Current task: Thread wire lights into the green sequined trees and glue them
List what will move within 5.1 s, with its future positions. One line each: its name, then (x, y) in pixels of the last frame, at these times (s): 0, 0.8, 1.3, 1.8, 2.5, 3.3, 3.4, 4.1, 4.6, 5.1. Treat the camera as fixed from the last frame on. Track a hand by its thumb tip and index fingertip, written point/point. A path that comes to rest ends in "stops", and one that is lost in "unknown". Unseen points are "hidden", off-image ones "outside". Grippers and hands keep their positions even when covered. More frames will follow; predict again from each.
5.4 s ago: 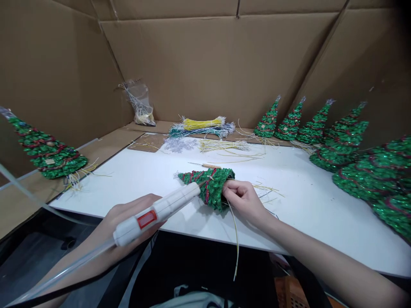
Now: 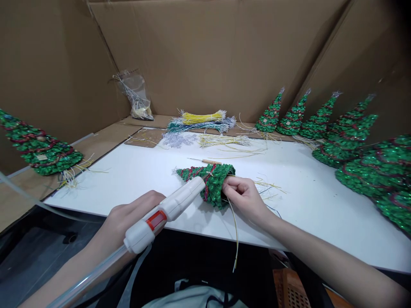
white hot glue gun: (166, 214) (148, 186) (140, 167) (140, 168) stops
green sequined tree: (213, 182) (209, 183) (207, 186) (207, 186) (216, 189) stops
yellow wire light: (236, 225) (240, 222) (248, 223) (248, 224) (247, 225) (242, 227) (242, 227) (244, 228) (249, 228) (243, 227)
left hand: (163, 214)/(166, 212) (151, 197)/(152, 193) (151, 176)/(149, 180) unknown
right hand: (222, 185)/(233, 198) (223, 187)/(234, 199) (224, 194)/(233, 202) (224, 194)/(229, 204) (226, 194)/(232, 203) (224, 190)/(228, 200) (223, 190)/(228, 200) (223, 194)/(230, 201) stops

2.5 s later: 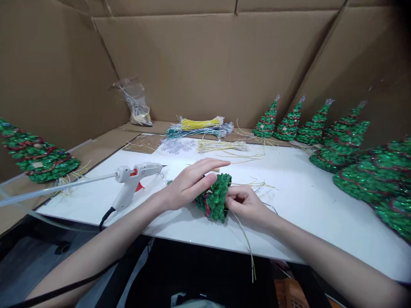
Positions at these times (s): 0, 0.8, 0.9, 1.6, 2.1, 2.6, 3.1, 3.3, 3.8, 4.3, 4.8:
left hand: (215, 177)/(230, 167) (214, 191)/(233, 173) (215, 191)/(233, 173) (216, 189)/(233, 174) (217, 189)/(232, 176) (216, 189)/(234, 176) (220, 191)/(233, 176) (219, 191)/(234, 176) (219, 189)/(233, 176) (221, 191)/(234, 178) (217, 190)/(234, 175)
right hand: (224, 201)/(230, 211) (221, 197)/(225, 208) (221, 197)/(226, 207) (221, 201)/(228, 209) (223, 202)/(229, 208) (222, 202)/(234, 207) (223, 202)/(235, 206) (223, 202)/(234, 206) (224, 202)/(236, 206) (223, 203)/(234, 207) (217, 202)/(230, 205)

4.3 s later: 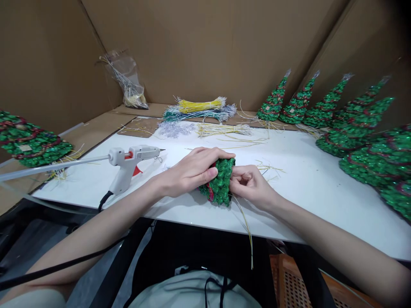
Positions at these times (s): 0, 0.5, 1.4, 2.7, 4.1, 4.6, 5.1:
left hand: (223, 173)/(238, 160) (219, 173)/(238, 157) (221, 173)/(235, 159) (221, 175)/(237, 158) (192, 193)/(209, 182) (192, 191)/(208, 184) (196, 193)/(212, 184)
right hand: (225, 186)/(236, 191) (219, 186)/(233, 188) (220, 186)/(229, 188) (220, 186)/(230, 189) (228, 180)/(216, 181) (227, 180)/(221, 184) (228, 177)/(224, 182)

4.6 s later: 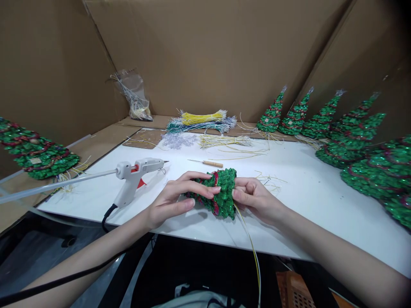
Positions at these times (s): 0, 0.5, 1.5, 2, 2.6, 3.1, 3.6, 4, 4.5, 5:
green sequined tree: (215, 194) (217, 193) (223, 189) stops
yellow wire light: (249, 235) (252, 234) (270, 235) stops
left hand: (196, 205)/(212, 198) (200, 207)/(216, 198) (209, 214)/(231, 197) (211, 210)/(234, 196) (215, 195)/(234, 188) (212, 203)/(232, 191) (210, 203)/(233, 194) (206, 209)/(232, 200) stops
right hand: (230, 193)/(224, 197) (232, 191)/(228, 195) (241, 190)/(227, 189) unknown

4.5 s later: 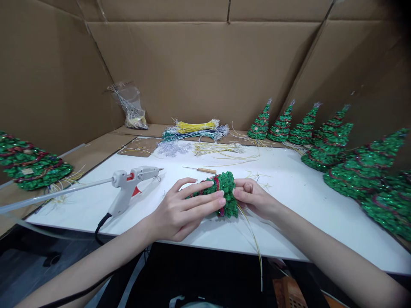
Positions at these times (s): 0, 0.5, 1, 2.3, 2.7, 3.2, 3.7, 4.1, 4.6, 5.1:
green sequined tree: (217, 192) (217, 193) (216, 194) (211, 176) (210, 175) (207, 176) (209, 178) (217, 184) (221, 198) (220, 205)
yellow wire light: hidden hidden hidden (228, 153) (234, 140) (171, 143) (193, 148) (196, 183) (188, 189) (194, 192)
left hand: (200, 213)/(223, 203) (201, 212)/(223, 201) (197, 204)/(215, 188) (194, 196)/(208, 179) (192, 187)/(204, 173) (201, 137)/(213, 136) (180, 143)/(199, 138) (206, 198)/(209, 187) (204, 199)/(205, 202) (207, 197)/(211, 200)
right hand: (231, 192)/(232, 199) (232, 193)/(230, 200) (235, 190)/(232, 198) (247, 160)/(245, 161) (249, 146)/(253, 148) (211, 147)/(214, 150) (221, 176)/(218, 165) (230, 202)/(220, 164) (235, 219)/(231, 181) (243, 226)/(234, 196)

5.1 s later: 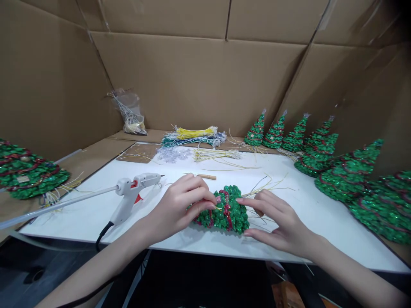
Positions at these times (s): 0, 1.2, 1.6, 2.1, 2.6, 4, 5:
green sequined tree: (223, 210) (223, 214) (225, 215) (228, 218) (228, 218) (217, 200) (212, 198)
yellow wire light: (200, 199) (180, 190) (178, 185) (179, 184) (179, 188) (175, 189) (157, 206)
left hand: (213, 203)/(217, 207) (218, 209)/(220, 211) (220, 208)/(219, 210) (221, 214)/(216, 218) (220, 217)/(221, 219) (210, 212)/(215, 214) (209, 210)/(206, 215)
right hand: (246, 231)/(238, 202) (235, 243)/(227, 191) (239, 242)/(227, 190) (238, 246)/(228, 191) (237, 244)/(229, 194) (225, 211)/(227, 213) (223, 210)/(233, 212)

